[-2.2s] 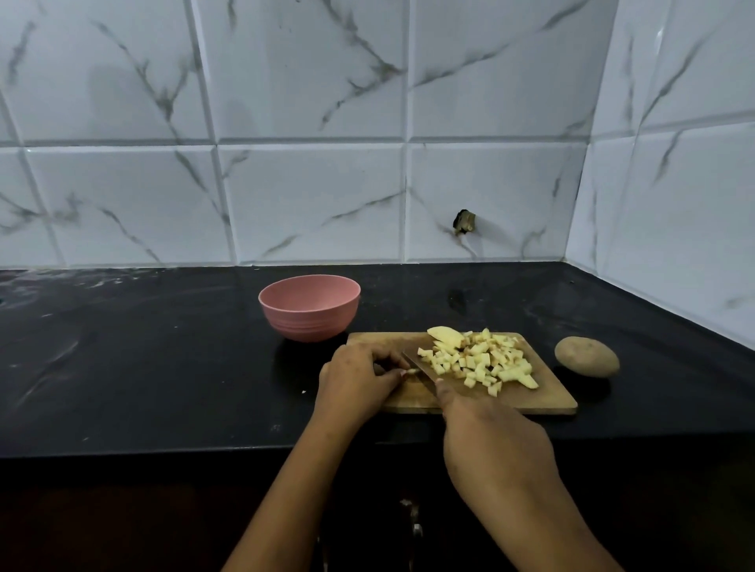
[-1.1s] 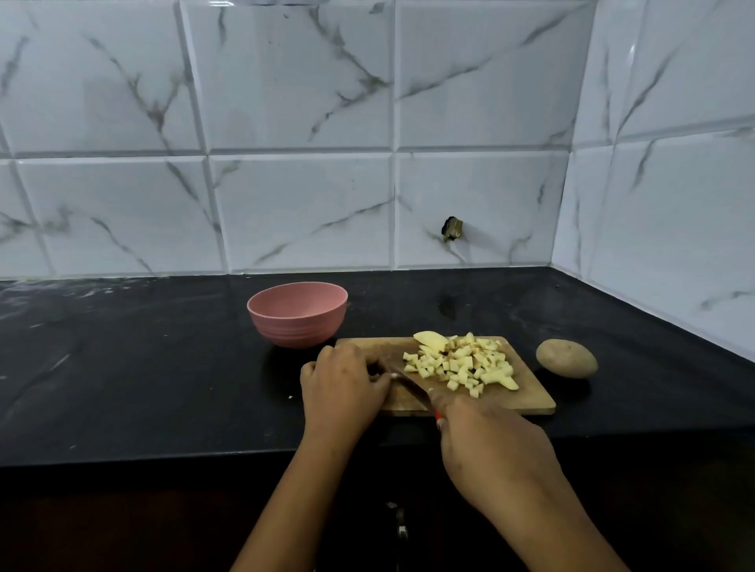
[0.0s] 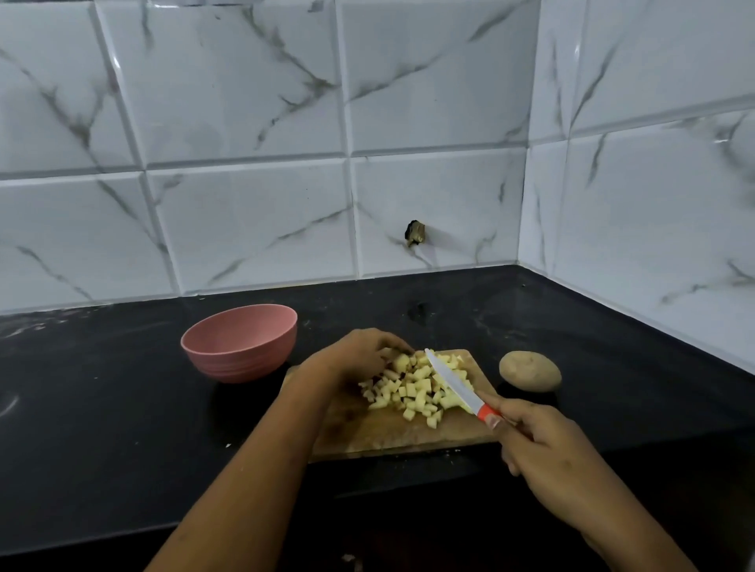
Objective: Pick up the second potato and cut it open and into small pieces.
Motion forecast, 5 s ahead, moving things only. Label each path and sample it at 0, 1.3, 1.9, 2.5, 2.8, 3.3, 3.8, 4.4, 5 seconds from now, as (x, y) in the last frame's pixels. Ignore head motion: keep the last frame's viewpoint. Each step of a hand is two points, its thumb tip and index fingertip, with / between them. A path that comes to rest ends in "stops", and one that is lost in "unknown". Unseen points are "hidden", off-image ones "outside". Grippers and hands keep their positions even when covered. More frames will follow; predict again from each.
red-handled knife: (466, 394) (385, 404) (370, 400) (352, 403) (359, 407) (357, 407) (381, 448) (376, 424) (375, 419)
left hand: (388, 360)/(415, 351) (348, 383)/(352, 363) (324, 391)/(340, 355) (350, 398)/(343, 374) (349, 402)/(341, 380) (351, 401)/(343, 387) (351, 404)/(338, 386) (350, 403)/(337, 391) (362, 409)/(340, 369)
right hand: (485, 407)/(464, 379) (402, 403)/(379, 362) (383, 405)/(372, 355) (373, 421)/(352, 364) (376, 407)/(355, 366) (378, 415)/(347, 372) (404, 460)/(374, 400) (395, 435)/(373, 386) (396, 426)/(376, 379)

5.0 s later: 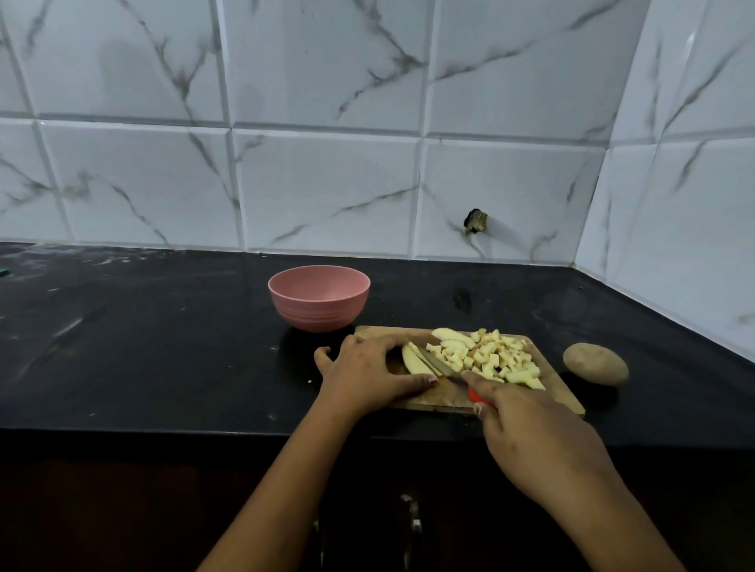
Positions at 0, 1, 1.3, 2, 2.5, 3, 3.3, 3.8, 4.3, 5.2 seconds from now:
red-handled knife: (454, 377) (424, 361) (425, 366) (439, 381) (419, 367) (441, 393) (462, 377) (466, 359) (464, 347) (474, 346)
left hand: (433, 371)/(410, 333) (420, 363)/(409, 343) (421, 363)/(408, 343) (418, 361)/(405, 347) (409, 359)/(405, 348) (407, 357)/(400, 345) (417, 364)/(405, 339) (403, 351)/(408, 342) (402, 345)/(409, 334) (415, 340)/(417, 329)
right hand: (475, 386)/(457, 343) (447, 386)/(427, 336) (450, 410)/(429, 345) (454, 387)/(436, 344) (438, 395)/(421, 346) (463, 410)/(442, 364) (475, 385)/(461, 352) (475, 374)/(462, 337) (476, 363)/(461, 330) (486, 363)/(471, 330)

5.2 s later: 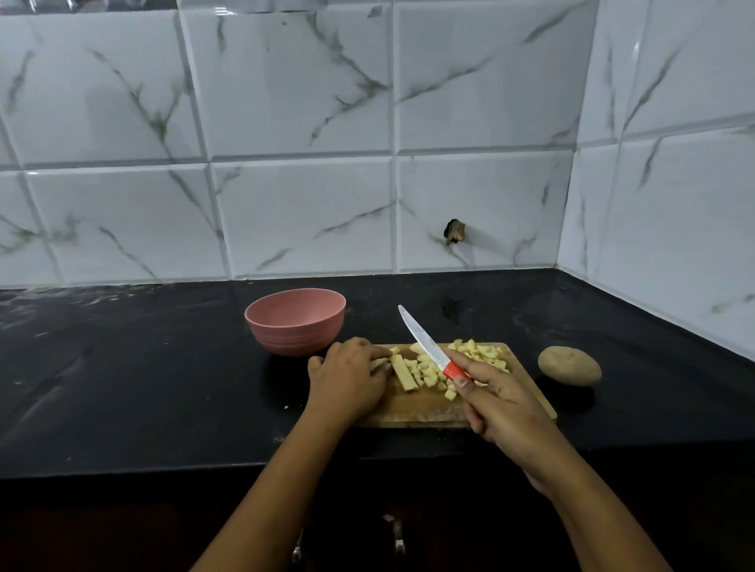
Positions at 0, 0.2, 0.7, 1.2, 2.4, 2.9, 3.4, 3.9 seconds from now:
red-handled knife: (441, 359) (442, 360) (442, 359) (443, 360) (437, 366) (428, 395) (409, 398) (402, 397)
potato strip: hidden hidden (403, 371) (402, 367) (399, 386) (403, 387) (396, 388) (390, 393)
left hand: (389, 356)/(392, 345) (422, 381)/(408, 351) (370, 361)/(388, 350) (411, 368)/(399, 365) (377, 380)/(386, 378) (388, 376)/(387, 372) (388, 375)/(385, 385) (386, 381)/(378, 378)
right hand: (453, 375)/(437, 344) (455, 375)/(435, 344) (456, 372)/(437, 343) (456, 374)/(438, 343) (446, 378)/(430, 348) (442, 396)/(425, 350) (435, 423)/(414, 363) (429, 420)/(407, 362)

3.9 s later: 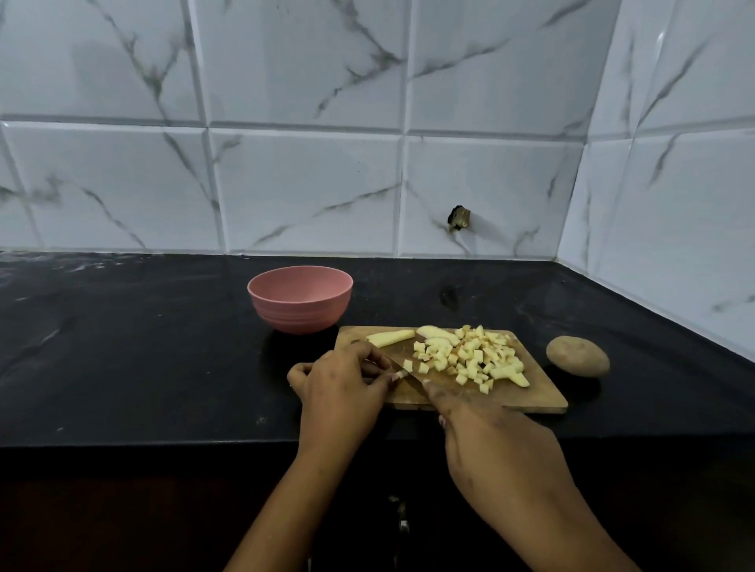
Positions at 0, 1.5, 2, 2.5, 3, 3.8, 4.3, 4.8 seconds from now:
red-handled knife: (416, 380) (418, 381) (397, 386) (477, 365) (454, 372) (453, 373) (437, 370) (417, 380)
potato strip: (392, 339) (392, 339) (392, 339) (392, 339) (396, 337) (397, 361) (407, 376) (406, 375)
left hand: (398, 362)/(390, 359) (385, 368)/(375, 368) (383, 371)/(384, 366) (417, 367)/(420, 349) (384, 332)/(389, 324) (385, 362)/(384, 360) (395, 364)/(392, 363) (395, 365)/(393, 368)
right hand: (444, 403)/(422, 344) (443, 408)/(425, 341) (430, 448)/(402, 366) (499, 374)/(479, 326) (472, 372)/(456, 329) (463, 386)/(448, 344) (455, 382)/(439, 333) (446, 413)/(423, 350)

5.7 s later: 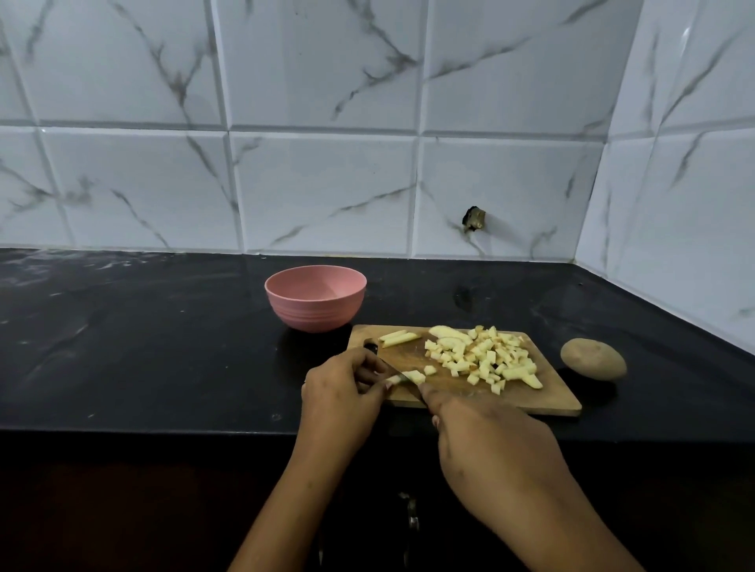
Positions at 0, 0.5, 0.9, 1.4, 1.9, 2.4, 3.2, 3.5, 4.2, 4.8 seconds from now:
red-handled knife: (414, 389) (419, 378) (429, 383) (415, 382) (455, 376) (450, 382) (454, 372) (438, 375) (413, 377) (412, 377)
potato strip: (401, 340) (401, 340) (401, 340) (401, 340) (406, 334) (408, 337) (408, 364) (411, 370) (406, 368) (392, 374)
left hand: (394, 380)/(393, 369) (390, 380)/(385, 350) (400, 371)/(392, 336) (396, 369)/(385, 332) (407, 347)/(401, 324) (403, 339)/(399, 324) (389, 355)/(390, 349) (397, 358)/(401, 349) (400, 359)/(403, 362) (392, 376)/(375, 359)
right hand: (439, 411)/(416, 349) (436, 398)/(418, 334) (453, 397)/(430, 337) (451, 418)/(421, 353) (472, 387)/(456, 334) (468, 388)/(453, 342) (465, 382)/(454, 339) (450, 381)/(440, 333) (444, 412)/(420, 347) (434, 402)/(414, 339)

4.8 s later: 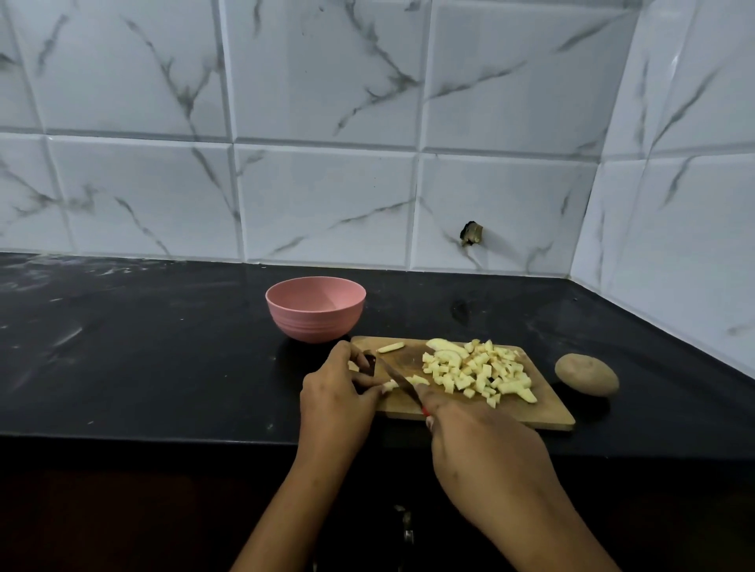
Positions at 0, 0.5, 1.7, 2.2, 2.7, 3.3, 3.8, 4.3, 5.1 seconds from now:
red-handled knife: (409, 389) (394, 397) (458, 386) (439, 379) (411, 388) (407, 389) (426, 387) (416, 385) (454, 390)
thin potato strip: (390, 347) (390, 347) (400, 347) (410, 377) (402, 374) (391, 376) (402, 375) (407, 375) hidden
left hand: (389, 387)/(373, 370) (379, 388)/(368, 365) (395, 350)/(406, 343) (403, 379)/(401, 361) (395, 378)/(383, 361) (389, 373)/(374, 356) (399, 372)/(396, 362) (401, 367)/(399, 363) (399, 356)/(410, 347)
right hand: (431, 415)/(411, 352) (423, 439)/(400, 373) (473, 388)/(457, 347) (453, 391)/(441, 341) (431, 418)/(414, 354) (441, 459)/(416, 374) (451, 394)/(427, 343) (456, 442)/(421, 368) (471, 403)/(457, 351)

